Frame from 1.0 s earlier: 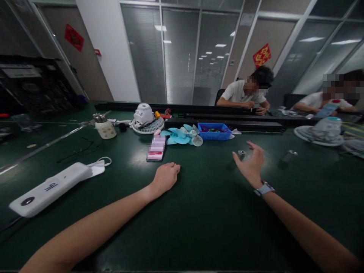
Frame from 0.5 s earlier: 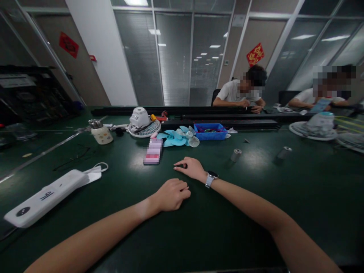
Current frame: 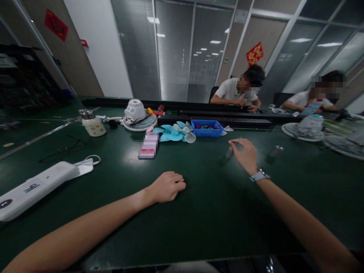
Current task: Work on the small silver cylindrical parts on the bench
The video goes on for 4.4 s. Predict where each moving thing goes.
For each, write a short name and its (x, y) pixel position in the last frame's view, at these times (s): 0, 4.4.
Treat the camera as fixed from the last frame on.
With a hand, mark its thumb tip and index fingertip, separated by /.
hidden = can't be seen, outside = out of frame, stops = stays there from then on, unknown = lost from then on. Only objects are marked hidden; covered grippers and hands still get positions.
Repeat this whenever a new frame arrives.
left hand: (179, 186)/(179, 190) (173, 175)/(174, 179)

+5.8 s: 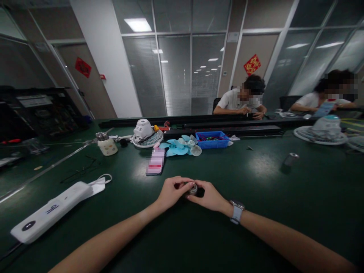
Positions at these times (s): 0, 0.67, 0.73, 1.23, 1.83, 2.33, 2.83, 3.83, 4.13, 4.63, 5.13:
small silver metal cylinder: (193, 189) (193, 190) (192, 190) (233, 158) (238, 162) (238, 162) (238, 162) (237, 163) (226, 170) (202, 209) (196, 199)
tiny dark metal screw: hidden hidden hidden hidden (180, 178) (180, 177) (236, 155) hidden hidden hidden (179, 173)
left hand: (191, 183)/(192, 181) (179, 179)/(178, 172) (178, 177)/(177, 171) (176, 176)/(176, 171) (169, 174)/(172, 172) (169, 176)/(172, 175) (171, 176)/(172, 175) (171, 178)/(173, 177) (174, 178)/(175, 177) (197, 198)/(199, 193) (179, 173)/(178, 172)
right hand: (187, 199)/(186, 189) (188, 199)/(187, 188) (188, 199)/(186, 188) (227, 159)/(228, 158) (224, 161)/(232, 151) (181, 176)/(182, 174) (238, 155)/(237, 156) (232, 163)/(234, 159) (222, 167)/(221, 168) (196, 214)/(198, 202) (192, 209)/(192, 194)

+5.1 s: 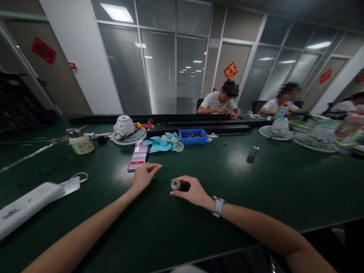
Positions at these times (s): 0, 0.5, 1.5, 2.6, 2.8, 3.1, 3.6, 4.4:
small silver metal cylinder: (176, 186) (180, 179) (214, 156) (214, 156) (214, 156) (214, 156) (188, 172) (176, 181)
tiny dark metal screw: (162, 166) (158, 171) (158, 171) (215, 149) hidden hidden hidden (169, 163)
left hand: (161, 166)/(161, 166) (154, 165)/(156, 164) (150, 167)/(152, 171) (151, 168)/(153, 171) (151, 168)/(153, 171) (151, 168)/(154, 171) (161, 173)/(164, 171) (167, 166)/(167, 164)
right hand: (172, 195)/(173, 182) (179, 181)/(179, 172) (158, 174)/(160, 168) (215, 149)/(214, 149) (215, 149)/(215, 150) (212, 152)/(215, 149) (185, 176)/(185, 168) (171, 190)/(172, 179)

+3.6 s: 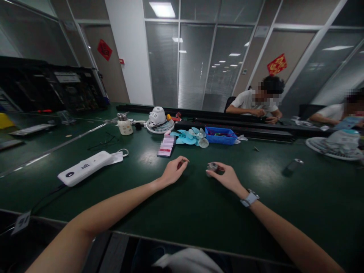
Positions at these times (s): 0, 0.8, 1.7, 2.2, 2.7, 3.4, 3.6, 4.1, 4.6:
small silver metal cylinder: (212, 168) (199, 173) (247, 158) (246, 159) (246, 159) (246, 159) (246, 159) (204, 170) (200, 176)
tiny dark metal screw: hidden (195, 156) (185, 163) (185, 163) (231, 148) hidden hidden hidden hidden
left hand: (186, 163)/(188, 162) (193, 158)/(193, 156) (182, 158)/(181, 155) (179, 157)/(177, 163) (180, 155)/(179, 161) (185, 160)/(181, 164) (184, 161)/(180, 164) (191, 167)/(190, 164) (203, 174)/(203, 171)
right hand: (209, 171)/(209, 164) (195, 180)/(195, 170) (241, 157)/(245, 155) (185, 168)/(187, 162) (233, 149)/(232, 149) (248, 151)/(247, 152) (244, 153)/(247, 150) (199, 174)/(199, 166) (196, 182)/(195, 173)

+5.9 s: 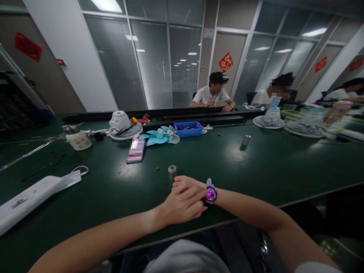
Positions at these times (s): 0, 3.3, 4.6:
small silver metal cylinder: (172, 173) (170, 172) (206, 145)
left hand: (205, 207)/(201, 205) (150, 169)/(153, 171) (143, 159)/(144, 165)
right hand: (180, 191)/(178, 189) (172, 176)/(171, 163) (154, 169)/(155, 167)

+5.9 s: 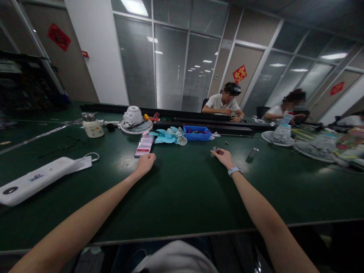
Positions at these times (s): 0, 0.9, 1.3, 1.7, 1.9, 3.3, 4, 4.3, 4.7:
small silver metal cylinder: (216, 152) (177, 172) (179, 170) (199, 152) (220, 148) stops
tiny dark metal screw: hidden hidden (168, 173) (166, 175) (166, 175) (220, 146) (220, 145) (221, 146) hidden
left hand: (154, 156)/(153, 163) (178, 169)/(178, 168) (168, 172)/(168, 171) (165, 156)/(165, 158) stops
right hand: (212, 151)/(214, 150) (172, 180)/(173, 172) (175, 177)/(178, 170) (197, 155)/(198, 152) (215, 147)/(218, 147) (222, 146)/(221, 146) (222, 145)/(222, 146) (221, 147)/(222, 146) (215, 152)/(219, 151)

